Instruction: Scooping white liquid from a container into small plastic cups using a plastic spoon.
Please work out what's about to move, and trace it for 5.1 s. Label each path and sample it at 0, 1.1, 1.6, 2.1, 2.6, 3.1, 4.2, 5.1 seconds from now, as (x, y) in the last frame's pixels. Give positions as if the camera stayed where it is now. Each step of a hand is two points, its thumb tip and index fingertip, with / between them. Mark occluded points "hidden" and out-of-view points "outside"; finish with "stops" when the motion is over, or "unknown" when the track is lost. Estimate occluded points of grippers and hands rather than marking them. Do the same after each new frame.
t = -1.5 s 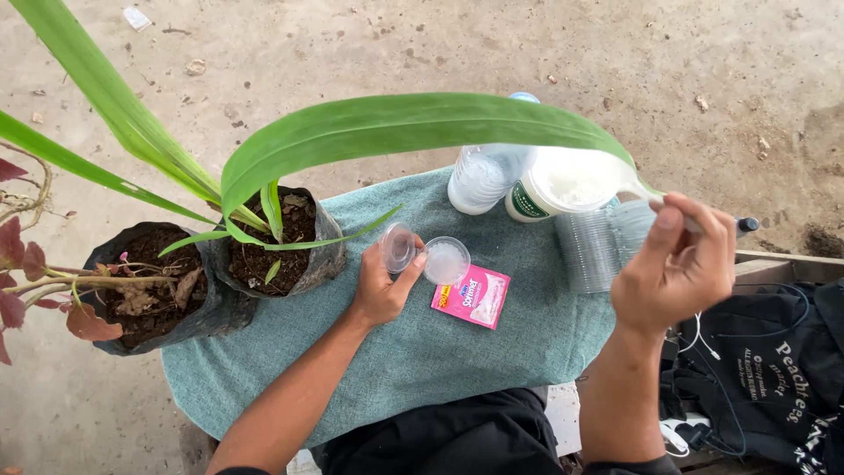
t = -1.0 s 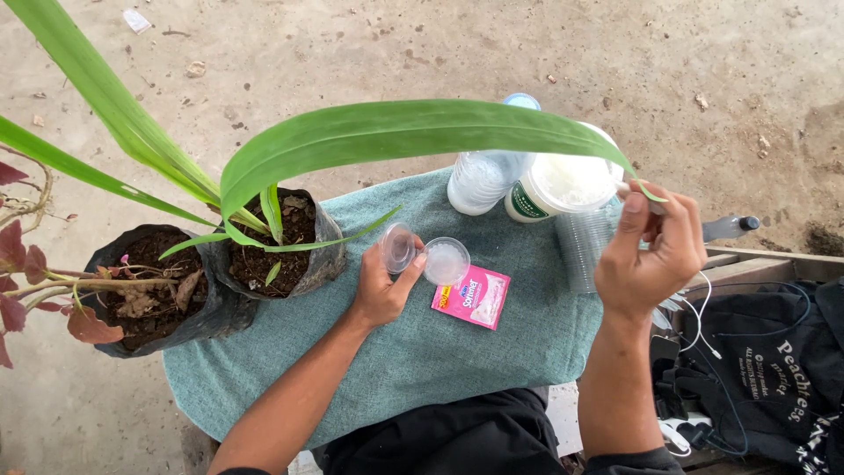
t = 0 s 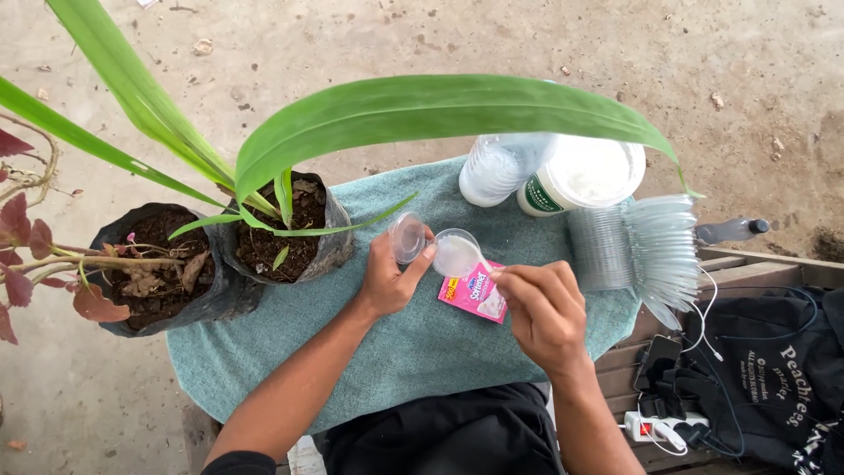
clear plastic spoon: (479, 264) (627, 182) (634, 199) (511, 256) (508, 257) (656, 183) (587, 223) (505, 256)
right hand: (501, 277)/(496, 277) (648, 189)/(642, 181) (692, 219)/(682, 211) (555, 264)/(544, 263) (544, 278)/(534, 269) (695, 208)/(687, 199) (640, 244)/(635, 233) (533, 271)/(526, 269)

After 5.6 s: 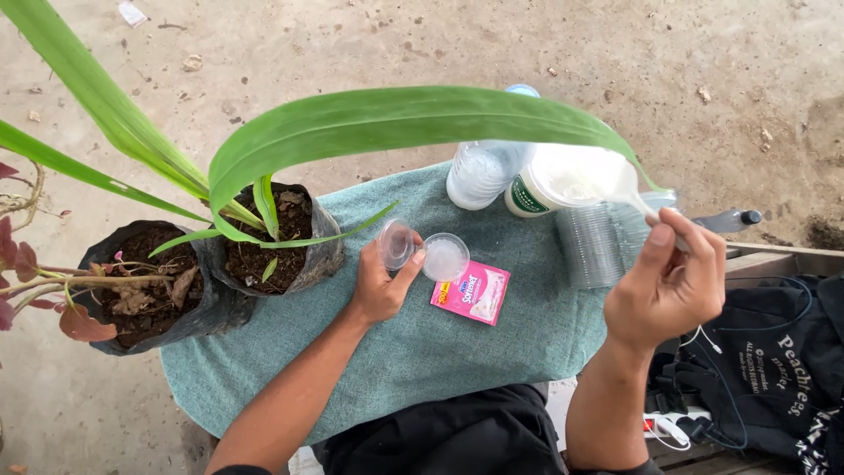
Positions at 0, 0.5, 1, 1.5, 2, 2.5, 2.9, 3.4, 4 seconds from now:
clear plastic spoon: (630, 195) (605, 185) (597, 208) (488, 256) (513, 251) (618, 177) (609, 183) (568, 224) (468, 266)
right hand: (671, 223)/(668, 210) (620, 196)/(618, 185) (654, 226)/(643, 215) (526, 267)/(518, 264) (552, 269)/(544, 267) (651, 194)/(647, 185) (638, 188)/(634, 181) (623, 242)/(614, 229) (492, 279)/(484, 276)

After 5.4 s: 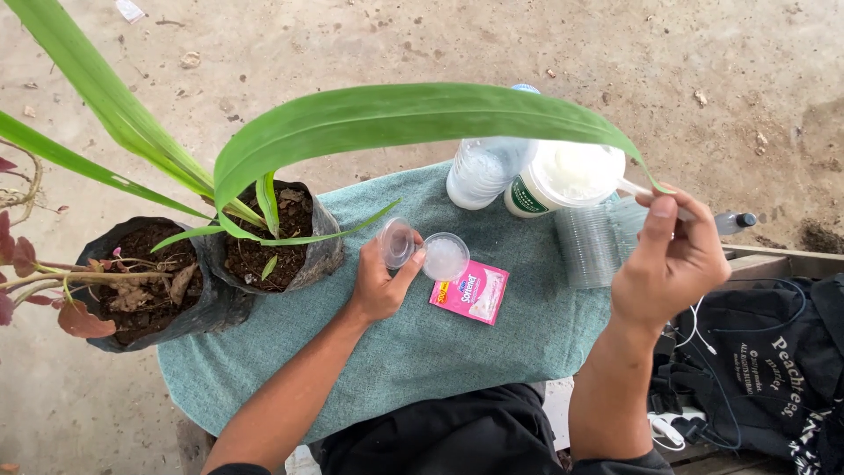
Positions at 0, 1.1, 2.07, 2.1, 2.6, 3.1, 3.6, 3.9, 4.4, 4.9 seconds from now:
clear plastic spoon: (620, 183) (485, 262) (609, 180) (609, 180) (611, 193) (517, 253) (480, 263) (566, 226) (615, 180) (624, 181)
right hand: (670, 195)/(661, 195) (511, 279)/(505, 273) (627, 183)/(622, 176) (625, 182)/(619, 175) (665, 206)/(653, 200) (561, 262)/(550, 257) (504, 279)/(497, 277) (611, 254)/(602, 242) (635, 194)/(632, 184) (666, 194)/(662, 190)

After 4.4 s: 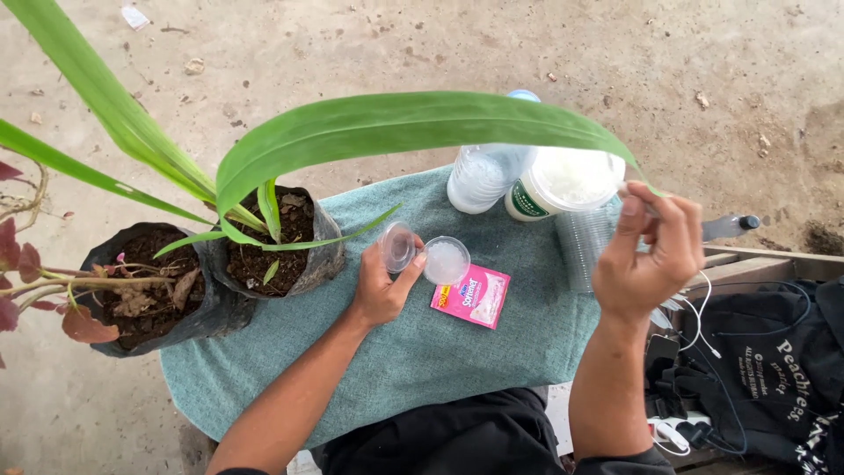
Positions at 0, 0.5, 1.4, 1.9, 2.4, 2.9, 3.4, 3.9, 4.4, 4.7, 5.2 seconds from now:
clear plastic spoon: (613, 183) (622, 184) (472, 269) (591, 225) (613, 185) (621, 186) (536, 254) (467, 273) (603, 213) (624, 177) (613, 185)
right hand: (633, 198)/(630, 187) (664, 197)/(660, 193) (496, 283)/(487, 279) (641, 249)/(636, 236) (632, 197)/(629, 189) (668, 201)/(660, 195) (579, 266)/(572, 260) (494, 290)/(487, 288) (649, 240)/(644, 229) (664, 195)/(654, 188) (642, 191)/(639, 183)

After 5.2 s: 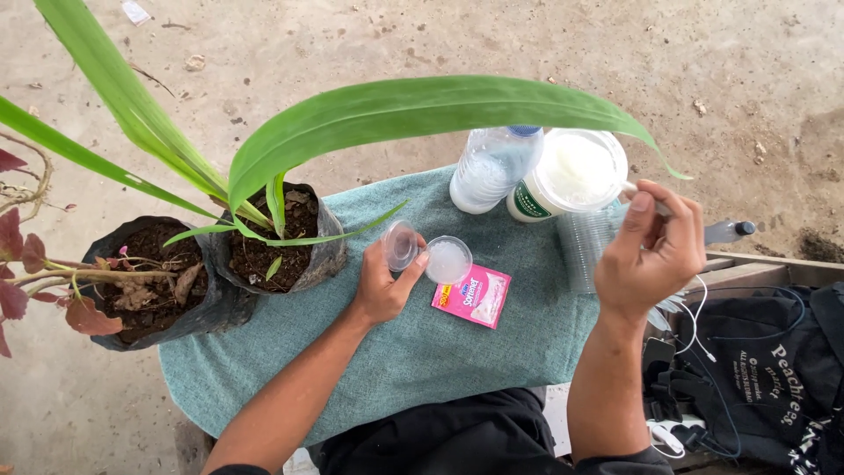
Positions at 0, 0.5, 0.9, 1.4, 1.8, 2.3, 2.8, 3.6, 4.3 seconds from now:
clear plastic spoon: (616, 186) (607, 215) (518, 256) (468, 270) (560, 234) (618, 185) (622, 186) (497, 256) (552, 238)
right hand: (645, 192)/(642, 184) (660, 235)/(650, 227) (561, 265)/(552, 260) (492, 288)/(486, 284) (605, 257)/(594, 253) (643, 195)/(638, 186) (663, 199)/(654, 192) (534, 264)/(525, 263) (596, 259)/(587, 250)

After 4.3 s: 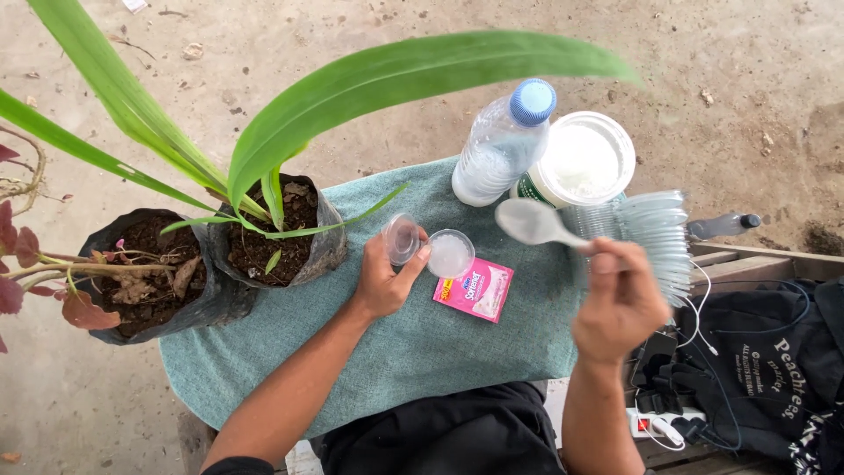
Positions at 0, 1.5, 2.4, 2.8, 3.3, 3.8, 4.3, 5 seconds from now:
clear plastic spoon: (558, 231) (627, 194) (482, 254) (607, 205) (624, 176) (629, 181) (545, 245) (541, 237)
right hand: (603, 252)/(593, 243) (688, 211)/(675, 204) (507, 269)/(499, 265) (666, 230)/(657, 218) (650, 184)/(644, 177) (684, 193)/(671, 186) (593, 255)/(581, 249) (582, 255)/(573, 250)

